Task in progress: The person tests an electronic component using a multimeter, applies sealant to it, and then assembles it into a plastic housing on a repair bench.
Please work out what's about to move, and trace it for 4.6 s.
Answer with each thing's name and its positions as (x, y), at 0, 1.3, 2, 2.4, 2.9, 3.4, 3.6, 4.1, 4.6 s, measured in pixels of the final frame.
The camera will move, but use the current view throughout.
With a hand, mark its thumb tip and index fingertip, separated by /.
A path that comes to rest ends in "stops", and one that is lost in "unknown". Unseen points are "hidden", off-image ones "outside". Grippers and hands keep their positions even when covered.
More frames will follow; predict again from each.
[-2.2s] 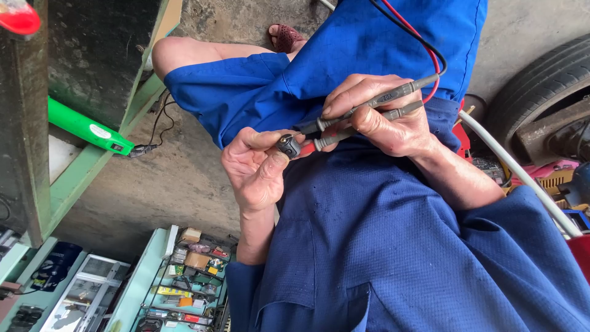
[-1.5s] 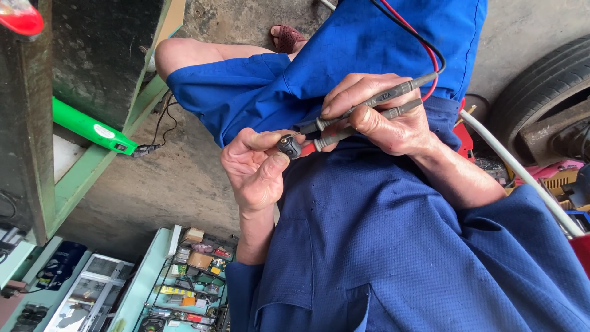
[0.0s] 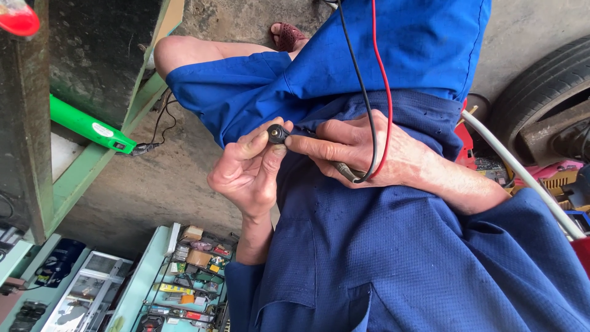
pair of multimeter test probes: (343, 169) (381, 142) (375, 119) (373, 118) (372, 118) (371, 116) (370, 117) (369, 114) (372, 121)
small black cylindrical switch component: (277, 134) (274, 132) (287, 141) (288, 143) (288, 143) (288, 143) (290, 143) (289, 140) (286, 138)
right hand: (316, 148)/(287, 136) (347, 143)/(332, 128) (351, 125)/(332, 112) (353, 126)/(333, 113) (354, 126)/(333, 112) (352, 125)/(329, 115) (352, 125)/(329, 115) (351, 121)/(329, 112) (351, 129)/(331, 115)

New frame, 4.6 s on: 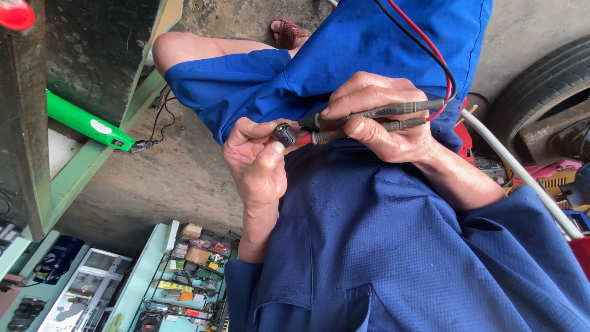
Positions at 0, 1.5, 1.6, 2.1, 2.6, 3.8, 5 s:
pair of multimeter test probes: (371, 119) (358, 141) (356, 142) (356, 139) (357, 113) (363, 108) (362, 106)
right hand: (348, 126)/(328, 112) (328, 151)/(315, 127) (326, 153)/(311, 128) (323, 151)/(309, 127) (348, 116)/(326, 104) (344, 113)/(323, 107) (346, 107)/(322, 104)

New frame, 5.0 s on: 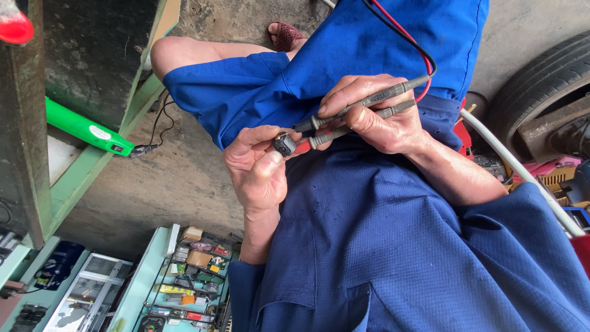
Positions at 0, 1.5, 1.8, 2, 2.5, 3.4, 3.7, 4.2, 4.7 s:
small black cylindrical switch component: (284, 144) (238, 140) (206, 141) (219, 144) (268, 174) (272, 160) (264, 157) (274, 179) (290, 173)
left hand: (279, 155)/(275, 133) (234, 147)/(222, 137) (204, 149)/(190, 142) (226, 154)/(198, 148) (265, 175)/(234, 156) (279, 174)/(257, 155) (267, 164)/(252, 150) (271, 196)/(246, 186) (296, 196)/(268, 189)
right hand: (347, 112)/(323, 108) outside outside (252, 111)/(236, 67) (267, 187)/(240, 177) (276, 174)/(265, 146) (273, 175)/(253, 151) (284, 180)/(265, 152) (292, 158)/(274, 154)

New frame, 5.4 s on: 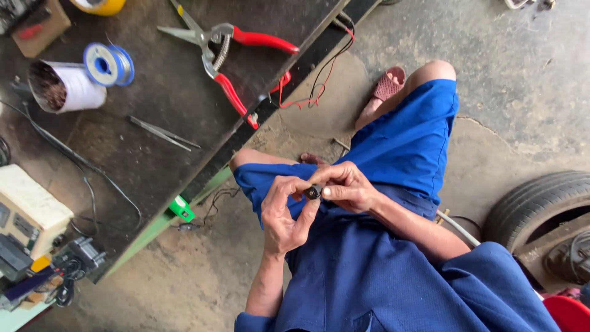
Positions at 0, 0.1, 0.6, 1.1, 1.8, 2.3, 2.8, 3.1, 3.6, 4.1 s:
small black cylindrical switch component: (314, 192) (316, 190) (376, 152) (386, 149) (352, 170) (344, 176) (344, 167) (340, 171) (336, 171) (334, 165)
left hand: (315, 195)/(309, 185) (319, 192)/(313, 183) outside outside (351, 179)/(348, 164) (349, 176)/(353, 170) (348, 178)/(350, 157) (351, 188)/(351, 170) (347, 179)/(350, 174) (348, 174)/(345, 167)
right hand: (319, 195)/(303, 185) (324, 192)/(311, 182) (389, 156)/(370, 145) (400, 153)/(381, 147) (362, 172)/(344, 160) (354, 180)/(336, 170) (350, 171)/(335, 160) (347, 174)/(336, 163) (342, 173)/(333, 162) (339, 167)/(334, 156)

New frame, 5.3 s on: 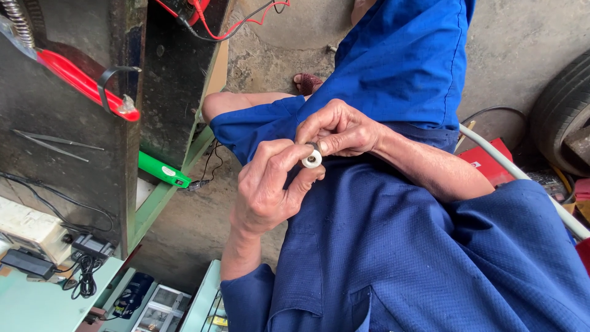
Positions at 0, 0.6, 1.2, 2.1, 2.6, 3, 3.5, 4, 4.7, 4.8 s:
small black cylindrical switch component: (313, 148) (321, 144) (315, 133) (307, 116) (313, 95) (345, 59) (336, 61) (332, 74) (310, 136) (306, 143)
white plastic ring cap: (312, 159) (315, 159) (305, 166) (54, 105) (60, 102) stops
left hand: (321, 164)/(310, 147) (324, 172)/(312, 150) (309, 183)/(299, 159) (58, 107)/(23, 104) unknown
right hand: (315, 151)/(293, 142) (327, 149)/(311, 153) (319, 145)/(303, 147) (317, 113)/(295, 111) (325, 92)/(303, 90) (358, 61)/(335, 55) (352, 60)/(328, 56) (346, 72)/(322, 63) (320, 133)/(297, 134) (317, 140)/(294, 140)

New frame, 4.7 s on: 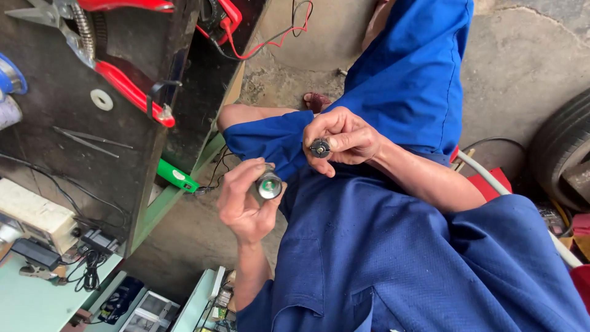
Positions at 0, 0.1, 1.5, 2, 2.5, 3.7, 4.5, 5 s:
small black cylindrical switch component: (320, 148) (315, 154) (303, 161) (300, 160) stops
black flashlight head housing: (268, 185) (271, 185) (287, 177) (284, 170) stops
left hand: (282, 180)/(265, 167) (285, 181)/(268, 167) (291, 178)/(279, 161) stops
right hand: (330, 145)/(307, 144) (326, 152)/(305, 150) (316, 162)/(297, 155) (308, 164)/(293, 154) (306, 166)/(291, 156) (299, 164)/(297, 158) stops

